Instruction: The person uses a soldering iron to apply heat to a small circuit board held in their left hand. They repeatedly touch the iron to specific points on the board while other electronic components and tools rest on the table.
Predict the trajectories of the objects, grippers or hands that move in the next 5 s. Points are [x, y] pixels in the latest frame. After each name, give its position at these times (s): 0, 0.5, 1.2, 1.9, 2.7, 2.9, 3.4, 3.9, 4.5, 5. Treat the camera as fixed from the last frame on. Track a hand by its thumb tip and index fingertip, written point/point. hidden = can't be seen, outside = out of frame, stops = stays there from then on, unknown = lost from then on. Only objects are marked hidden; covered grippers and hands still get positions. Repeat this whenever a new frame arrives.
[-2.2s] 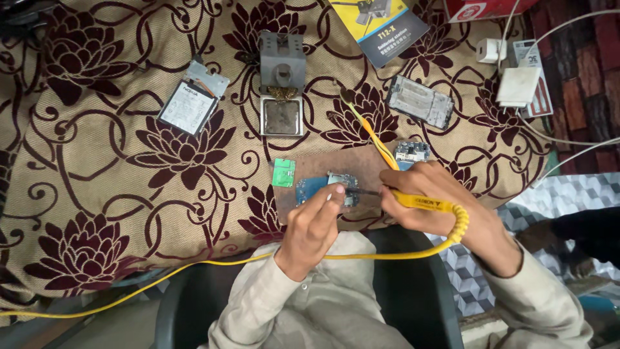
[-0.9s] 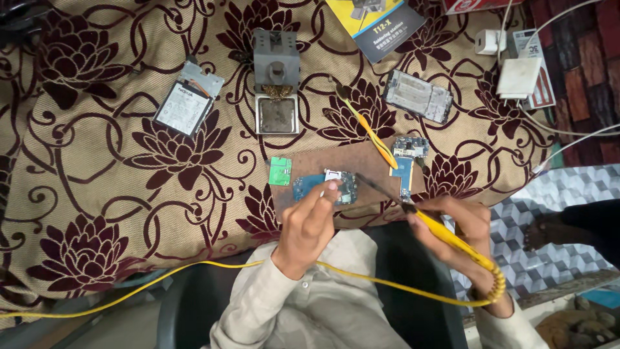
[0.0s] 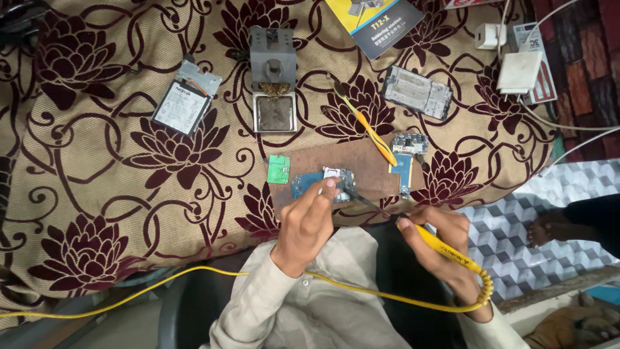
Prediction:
yellow soldering iron: [415, 229] [418, 228] [414, 219] [413, 216] [422, 208] [422, 211] [422, 211] [422, 212] [425, 210] [426, 208]
right hand: [403, 220]/[414, 226] [406, 219]/[416, 225] [394, 209]/[416, 220] [394, 211]/[416, 217] [403, 200]/[422, 211] [405, 200]/[419, 211] [407, 200]/[421, 213] [409, 201]/[423, 214] [411, 199]/[422, 213] [414, 197]/[422, 210]

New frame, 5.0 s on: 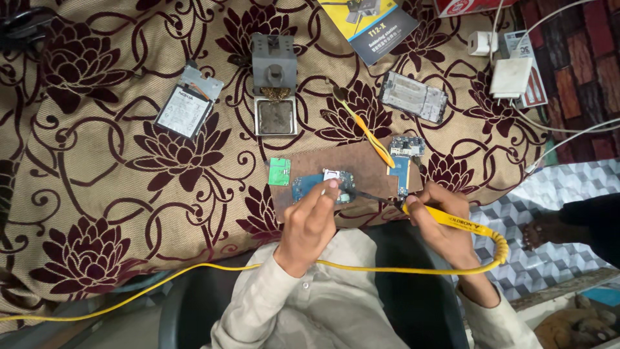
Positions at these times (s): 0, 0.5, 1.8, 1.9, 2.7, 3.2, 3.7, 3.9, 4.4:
yellow soldering iron: [423, 210] [417, 215] [416, 215] [420, 207] [408, 217] [425, 219] [425, 205] [425, 208] [427, 218]
left hand: [328, 200]/[337, 185] [328, 201]/[336, 185] [328, 198]/[335, 182] [327, 199]/[334, 183] [329, 195]/[329, 182] [326, 193]/[329, 181] [325, 194]/[329, 183] [325, 195]/[329, 181] [323, 195]/[317, 185]
right hand: [412, 199]/[419, 213] [400, 205]/[415, 216] [398, 209]/[420, 216] [401, 199]/[421, 207] [391, 210]/[411, 218] [411, 212]/[422, 217] [414, 197]/[425, 210] [413, 199]/[423, 210] [415, 208]/[421, 213]

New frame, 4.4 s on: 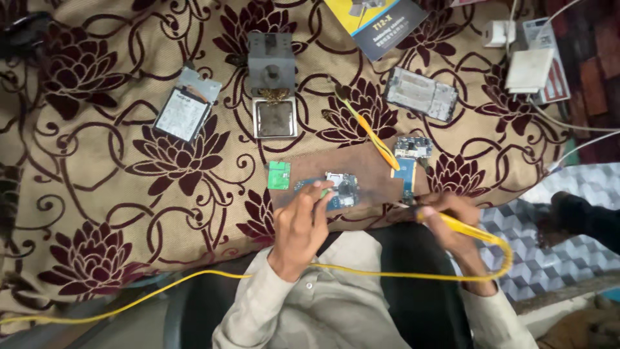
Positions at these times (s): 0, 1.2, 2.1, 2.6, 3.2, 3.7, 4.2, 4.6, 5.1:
yellow soldering iron: [436, 217] [432, 210] [428, 198] [413, 201] [415, 208] [416, 188] [411, 204] [416, 190] [409, 198]
left hand: [327, 196]/[320, 186] [330, 195]/[332, 188] [332, 198]/[334, 186] [335, 201]/[324, 197] [333, 197]/[329, 184] [330, 198]/[336, 184] [334, 196]/[323, 195] [332, 196]/[335, 182] [332, 201]/[337, 186]
right hand: [424, 207]/[430, 213] [416, 201]/[430, 210] [411, 191]/[428, 203] [394, 198]/[416, 202] [396, 214]/[419, 211] [399, 186]/[414, 191] [394, 204]/[415, 203] [397, 194]/[420, 194] [387, 199]/[408, 200]

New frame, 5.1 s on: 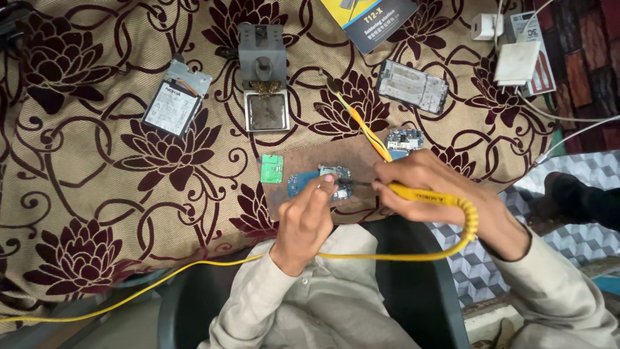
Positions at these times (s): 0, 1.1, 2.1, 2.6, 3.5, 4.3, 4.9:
yellow soldering iron: [401, 191] [427, 191] [392, 194] [418, 189] [414, 217] [413, 232] [411, 229]
right hand: [380, 192]/[400, 192] [405, 185]/[423, 194] [375, 191]/[395, 194] [396, 184]/[412, 190] [393, 211]/[411, 219] [395, 223]/[418, 232] [396, 219]/[409, 228]

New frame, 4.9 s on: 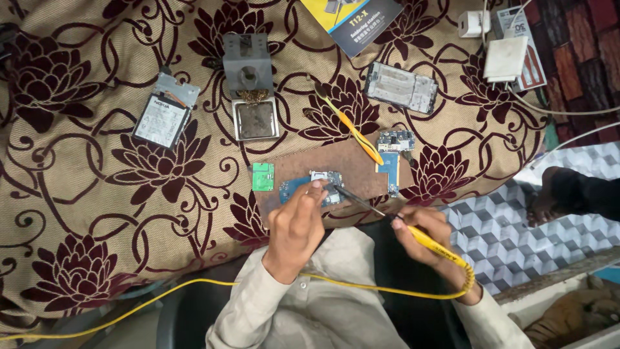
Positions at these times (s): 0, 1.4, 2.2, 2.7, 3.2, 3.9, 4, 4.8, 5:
yellow soldering iron: [409, 229] [416, 220] [408, 230] [410, 233] [413, 213] [412, 228] [412, 229] [411, 226] [406, 237]
right hand: [394, 219]/[407, 228] [402, 214]/[418, 221] [396, 221]/[405, 228] [395, 223]/[411, 234] [394, 212]/[414, 217] [397, 222]/[413, 229] [396, 220]/[409, 229] [393, 221]/[413, 231] [388, 229]/[408, 238]

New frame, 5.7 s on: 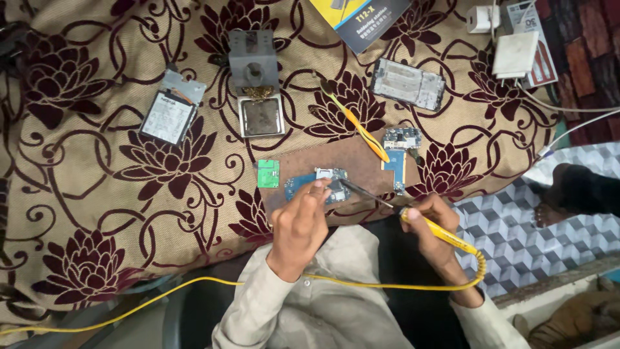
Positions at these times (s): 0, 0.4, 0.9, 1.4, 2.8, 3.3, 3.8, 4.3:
yellow soldering iron: [418, 219] [414, 230] [410, 228] [415, 224] [422, 226] [424, 222] stops
right hand: [410, 211]/[414, 218] [408, 231]/[415, 225] [399, 234]/[405, 214] [411, 227]/[418, 219] [421, 218]/[417, 226] [421, 214]/[422, 224] [418, 217]/[428, 220] [423, 220]/[429, 223]

